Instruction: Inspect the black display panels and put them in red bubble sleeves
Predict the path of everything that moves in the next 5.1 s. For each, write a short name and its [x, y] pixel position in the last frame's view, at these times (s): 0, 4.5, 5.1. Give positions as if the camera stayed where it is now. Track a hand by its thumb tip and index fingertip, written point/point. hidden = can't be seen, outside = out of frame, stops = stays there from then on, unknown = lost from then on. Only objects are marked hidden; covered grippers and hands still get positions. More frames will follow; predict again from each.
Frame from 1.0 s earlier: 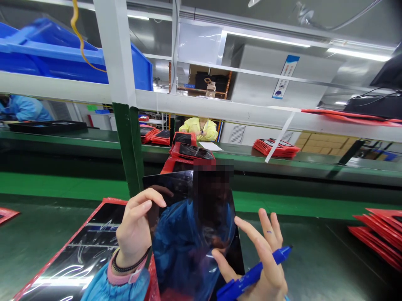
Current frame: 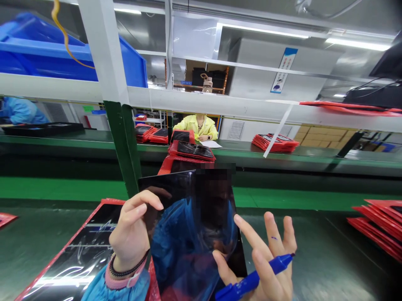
black display panel: [193, 238] hidden [191, 263]
blue pen: [254, 278] hidden [232, 276]
left hand: [148, 206]/[159, 209] [215, 219]/[221, 223] [214, 221]/[217, 231]

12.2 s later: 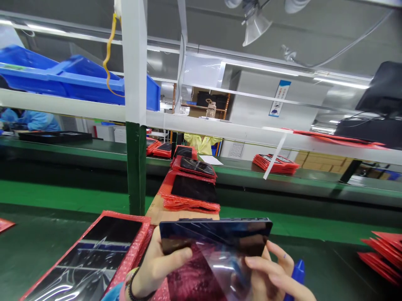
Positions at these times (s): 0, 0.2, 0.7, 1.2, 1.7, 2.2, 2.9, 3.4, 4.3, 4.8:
black display panel: [215, 259] [217, 256] [211, 254] [204, 248] [196, 256] [195, 262] [199, 263] [198, 264] outside outside
red bubble sleeve: [162, 288] [162, 288] [162, 288] [162, 288] [162, 288] [162, 288] [162, 288] [162, 288] [162, 288] outside
blue pen: [296, 280] [288, 257] [265, 243] [266, 243] [266, 245] [262, 241] [268, 243] [264, 245] [213, 266] [215, 275]
left hand: [195, 244]/[197, 227] [210, 246]/[210, 243] [221, 266]/[223, 228] [213, 277]/[188, 200] [173, 231]/[195, 209] [170, 208]/[185, 194] [179, 212]/[187, 192] [179, 224]/[191, 199] [150, 283]/[148, 277] [170, 276]/[167, 254]
right hand: [252, 265]/[269, 280] [255, 245]/[270, 249] [243, 227]/[254, 226] [241, 226]/[251, 223] [240, 226]/[245, 220] [236, 223]/[244, 222] [240, 227]/[246, 219] [236, 224]/[248, 216] [205, 250]/[208, 236] [205, 259]/[209, 244]

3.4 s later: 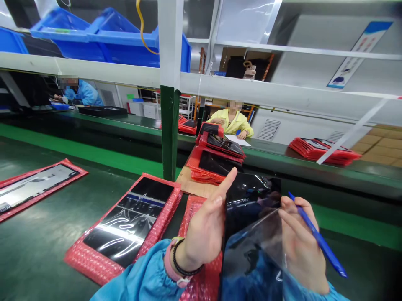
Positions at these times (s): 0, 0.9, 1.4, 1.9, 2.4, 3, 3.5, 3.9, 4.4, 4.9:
black display panel: [252, 238] [216, 261] [218, 262] [123, 235] [130, 221] stops
black display panel: hidden hidden hidden [212, 262] [212, 262] [212, 262] [212, 262] [217, 262] [234, 226] [235, 209]
red bubble sleeve: [206, 280] [206, 280] [202, 288] [113, 251] [123, 233] [125, 224] stops
blue pen: [317, 235] [242, 237] [245, 245] [271, 255] [280, 253] outside [267, 287] [278, 277] outside [366, 287]
left hand: [222, 194]/[236, 172] [185, 235]/[183, 230] [206, 235]/[200, 217] [123, 200]/[128, 198] [128, 195]/[129, 190] [188, 254]/[189, 237] [189, 248]/[189, 235] [214, 236]/[212, 228] [227, 203]/[221, 182] [229, 188]/[221, 167]
right hand: [279, 207]/[295, 201] [235, 222]/[237, 211] [236, 230]/[239, 218] [264, 244]/[260, 230] [270, 239]/[267, 229] [232, 266]/[241, 281] [232, 275]/[247, 291] [245, 254]/[251, 275] [309, 233]/[292, 223] [283, 213]/[282, 224]

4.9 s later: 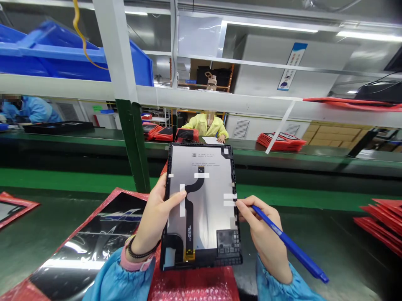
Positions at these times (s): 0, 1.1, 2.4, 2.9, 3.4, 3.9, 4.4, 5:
black display panel: [201, 206] [197, 200] [213, 184] [218, 192] [234, 194] [204, 188] [181, 179] [167, 183]
blue pen: [288, 242] [259, 224] [256, 204] [267, 216] [284, 233] [261, 228] [231, 235] [222, 221]
left hand: [187, 188]/[182, 170] [185, 183]/[182, 168] [189, 197]/[205, 185] [218, 240]/[221, 225] [186, 181]/[186, 189] [154, 174]/[157, 171] [140, 193]/[146, 193] [158, 227]/[166, 231]
right hand: [235, 200]/[237, 210] [223, 198]/[227, 203] [244, 183]/[225, 180] [249, 199]/[235, 201] [265, 215]/[246, 198] [234, 208]/[236, 189] [203, 216]/[219, 183] [196, 227]/[225, 183]

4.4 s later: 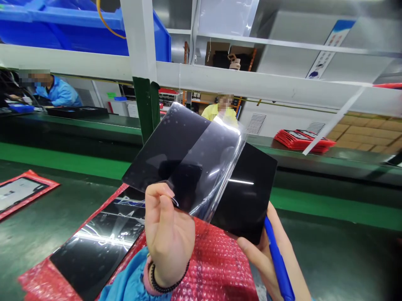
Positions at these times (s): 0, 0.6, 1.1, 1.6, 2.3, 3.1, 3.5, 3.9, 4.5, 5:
black display panel: [204, 177] [188, 181] [193, 174] [210, 175] [217, 181] [212, 195] [210, 200] [228, 224] [237, 232] [236, 227]
blue pen: [278, 261] [256, 235] [274, 252] [290, 261] [302, 279] [336, 299] outside [348, 287] [328, 293] [301, 271]
left hand: [163, 194]/[169, 194] [194, 252]/[201, 254] [161, 205]/[169, 208] [157, 171]/[166, 168] [161, 167]/[166, 165] unknown
right hand: [237, 229]/[253, 187] [225, 239]/[256, 187] [239, 229]/[259, 189] [250, 236]/[263, 190] [253, 244]/[243, 217] unknown

